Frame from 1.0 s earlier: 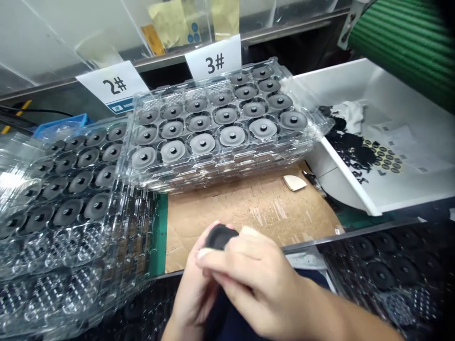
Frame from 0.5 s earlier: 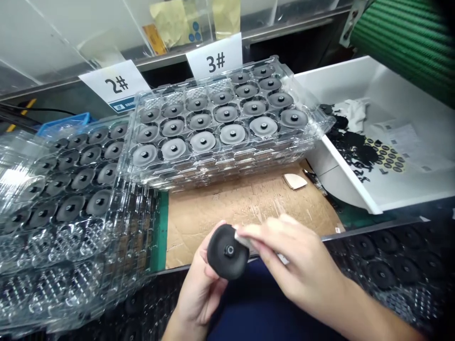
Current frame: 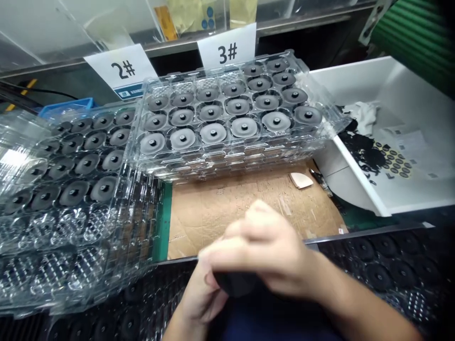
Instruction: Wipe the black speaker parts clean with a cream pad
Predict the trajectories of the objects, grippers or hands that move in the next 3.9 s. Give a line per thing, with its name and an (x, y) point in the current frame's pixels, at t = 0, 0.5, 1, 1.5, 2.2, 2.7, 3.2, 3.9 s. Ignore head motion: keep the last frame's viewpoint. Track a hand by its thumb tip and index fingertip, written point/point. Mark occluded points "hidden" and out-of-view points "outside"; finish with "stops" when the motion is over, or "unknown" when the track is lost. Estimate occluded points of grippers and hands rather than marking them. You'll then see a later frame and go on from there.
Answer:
black oval speaker part: (218, 250) (193, 257) (161, 257) (195, 251) (227, 276) (251, 218) (267, 205) (250, 244)
cream wedge-shaped pad: (237, 224) (227, 217) stops
right hand: (236, 252)/(214, 256) (230, 215)/(223, 209) (220, 223)/(213, 224) (218, 225)/(212, 223) (236, 282)/(234, 267) unknown

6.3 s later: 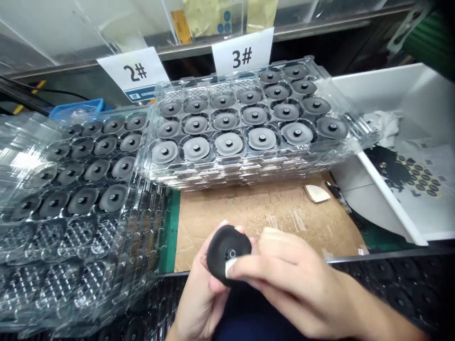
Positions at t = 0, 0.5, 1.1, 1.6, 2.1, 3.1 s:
black oval speaker part: (230, 255) (246, 241) (239, 226) (241, 258) (254, 277) (245, 283)
cream wedge-shaped pad: (233, 268) (251, 251) (283, 269) (257, 294) (283, 276) (226, 269)
left hand: (225, 271)/(223, 224) (253, 252)/(243, 216) (225, 229)/(233, 209) (244, 260)/(237, 228) (260, 293)/(250, 239) (241, 284)/(243, 261)
right hand: (249, 279)/(221, 273) (283, 274)/(258, 267) (284, 263)/(272, 260) (250, 282)/(230, 280) (305, 293)/(280, 276) (246, 261)/(224, 261)

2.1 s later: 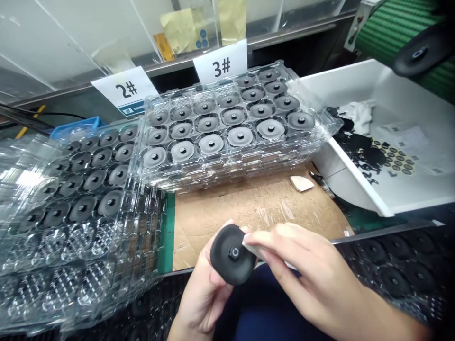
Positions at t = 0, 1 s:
black oval speaker part: (233, 254) (230, 263)
cream wedge-shaped pad: (252, 246) (206, 246)
left hand: (235, 264)/(232, 224) (224, 263)/(229, 246)
right hand: (272, 260)/(251, 247) (224, 239)/(205, 241)

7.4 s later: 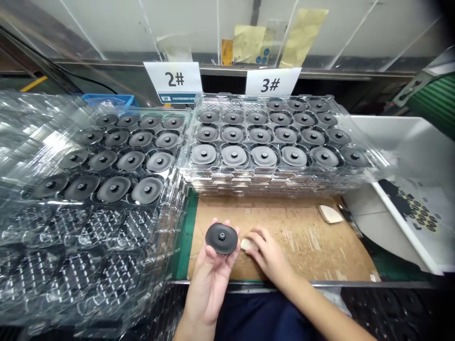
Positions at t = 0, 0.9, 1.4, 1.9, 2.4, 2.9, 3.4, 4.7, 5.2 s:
black oval speaker part: (222, 238) (313, 274) (331, 281) (307, 266) (272, 254) (282, 259) (302, 284) (295, 236) (299, 243)
cream wedge-shaped pad: (248, 244) (309, 288) (313, 248) (293, 285) (294, 261) (279, 284) (275, 247) (288, 241) (301, 261)
left hand: (209, 242)/(216, 223) (320, 290)/(294, 243) (327, 287)/(310, 248) (317, 281)/(297, 247) (263, 252)/(262, 232) (288, 270)/(273, 237) (308, 284)/(288, 246) (298, 245)/(280, 219) (305, 254)/(283, 222)
right hand: (250, 248)/(245, 239) (351, 301)/(332, 290) (334, 250)/(321, 236) (391, 314)/(353, 311) (306, 254)/(293, 248) (325, 291)/(302, 280) (345, 288)/(317, 263) (297, 253)/(295, 238) (344, 279)/(330, 259)

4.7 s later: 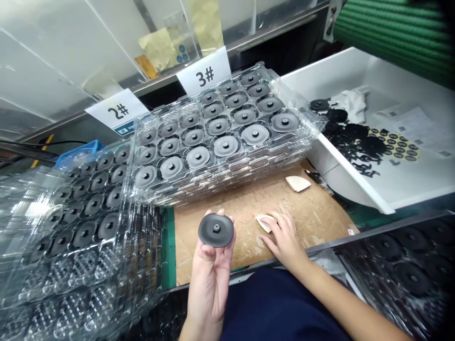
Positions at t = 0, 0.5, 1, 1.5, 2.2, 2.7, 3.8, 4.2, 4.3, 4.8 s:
black oval speaker part: (216, 230) (217, 236) (209, 248) (205, 255) (216, 257) (207, 276) (207, 252) (199, 257) (202, 254) (202, 237)
cream wedge-shaped pad: (264, 223) (239, 249) (226, 265) (221, 279) (228, 234) (243, 274) (236, 232) (223, 274) (226, 241) (255, 245)
left hand: (204, 242)/(211, 216) (213, 247)/(207, 220) (205, 257)/(199, 228) (204, 264)/(190, 231) (195, 271)/(201, 233) (192, 286)/(203, 241) (211, 279)/(190, 237) (208, 274)/(187, 238) (206, 274)/(187, 240) (193, 245)/(194, 227)
right hand: (264, 233)/(260, 220) (244, 261)/(227, 247) (234, 272)/(215, 264) (232, 281)/(213, 274) (241, 255)/(223, 252) (251, 275)/(230, 271) (242, 264)/(222, 257) (233, 271)/(216, 265) (232, 268)/(214, 261) (259, 232)/(237, 231)

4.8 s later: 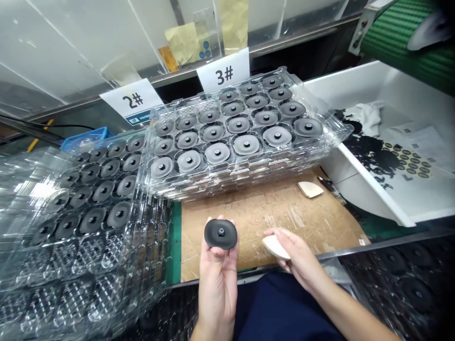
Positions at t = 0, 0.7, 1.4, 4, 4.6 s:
black oval speaker part: (221, 234) (228, 249) (235, 241) hidden (229, 241)
cream wedge-shaped pad: (275, 246) (252, 293) (278, 257) (254, 217) (268, 237)
left hand: (213, 241)/(212, 223) (227, 255)/(217, 225) (228, 249)/(225, 220) unknown
right hand: (278, 233)/(256, 231) (255, 272)/(242, 278) (275, 257)/(267, 250) (262, 227)/(247, 221) (269, 242)/(261, 229)

